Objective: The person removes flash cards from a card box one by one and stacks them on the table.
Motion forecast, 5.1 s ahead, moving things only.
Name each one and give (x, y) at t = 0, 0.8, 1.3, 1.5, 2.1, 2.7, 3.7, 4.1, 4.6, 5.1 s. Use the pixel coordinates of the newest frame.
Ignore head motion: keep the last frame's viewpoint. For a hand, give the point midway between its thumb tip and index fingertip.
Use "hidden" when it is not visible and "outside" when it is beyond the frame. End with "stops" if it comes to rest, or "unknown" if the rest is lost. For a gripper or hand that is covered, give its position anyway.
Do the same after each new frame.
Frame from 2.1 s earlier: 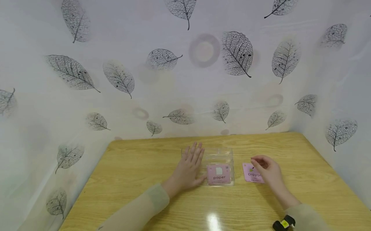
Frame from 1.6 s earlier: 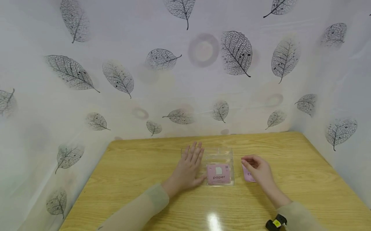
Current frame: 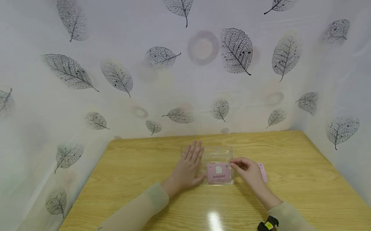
pink "paper" flash card: (219, 173) (219, 173) (219, 173) (219, 172) (219, 172) (219, 172) (220, 171) (222, 170) (223, 169) (226, 166)
right hand: (231, 163) (230, 165) (229, 166) (229, 166) (230, 165) (230, 166) (230, 164) (231, 162) (233, 161) (236, 157)

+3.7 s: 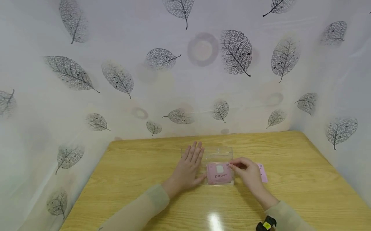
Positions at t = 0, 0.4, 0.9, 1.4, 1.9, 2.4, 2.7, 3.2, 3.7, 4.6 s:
pink "paper" flash card: (220, 172) (222, 171) (223, 170) (226, 167) (230, 167) (233, 167) (235, 166) (238, 165) (242, 164) (249, 164)
right hand: (230, 164) (231, 163) (233, 161) (236, 158) (239, 157) (243, 157) (244, 156) (248, 156) (253, 156) (261, 156)

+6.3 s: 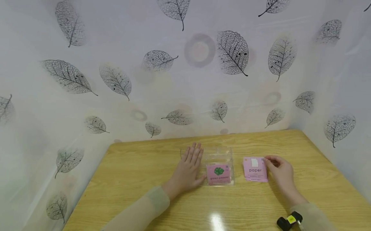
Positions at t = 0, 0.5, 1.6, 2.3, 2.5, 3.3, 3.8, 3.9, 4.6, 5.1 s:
right hand: (266, 159) (267, 159) (266, 158) (264, 156) (262, 155) (252, 155) (247, 156) (246, 157) (240, 159) (233, 163)

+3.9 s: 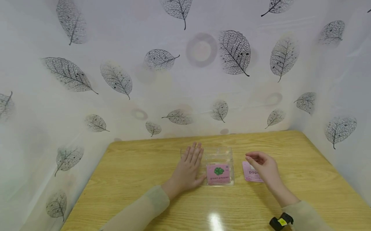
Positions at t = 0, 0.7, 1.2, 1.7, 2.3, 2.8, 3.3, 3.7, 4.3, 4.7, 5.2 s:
right hand: (247, 157) (240, 160) (233, 163) (231, 166) (230, 167) stops

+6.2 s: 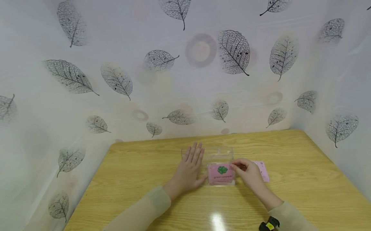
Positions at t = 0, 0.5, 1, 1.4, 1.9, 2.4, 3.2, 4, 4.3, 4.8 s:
pink "green pepper" flash card: (222, 173) (222, 172) (223, 172) (223, 171) (224, 168) (226, 167) (231, 165) (235, 164) (237, 164) (239, 164)
right hand: (230, 166) (231, 165) (231, 163) (232, 161) (233, 159) (235, 158) (241, 157) (245, 155) (246, 154) (249, 154)

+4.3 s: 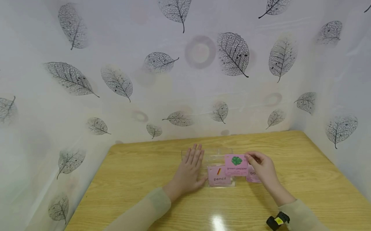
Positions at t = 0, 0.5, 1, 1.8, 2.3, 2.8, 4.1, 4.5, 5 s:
pink "green pepper" flash card: (237, 165) (239, 165) (241, 165) (245, 166) (248, 166) (251, 166) (256, 168) stops
right hand: (246, 155) (249, 155) (251, 155) (255, 156) (257, 156) (260, 156) (265, 158) stops

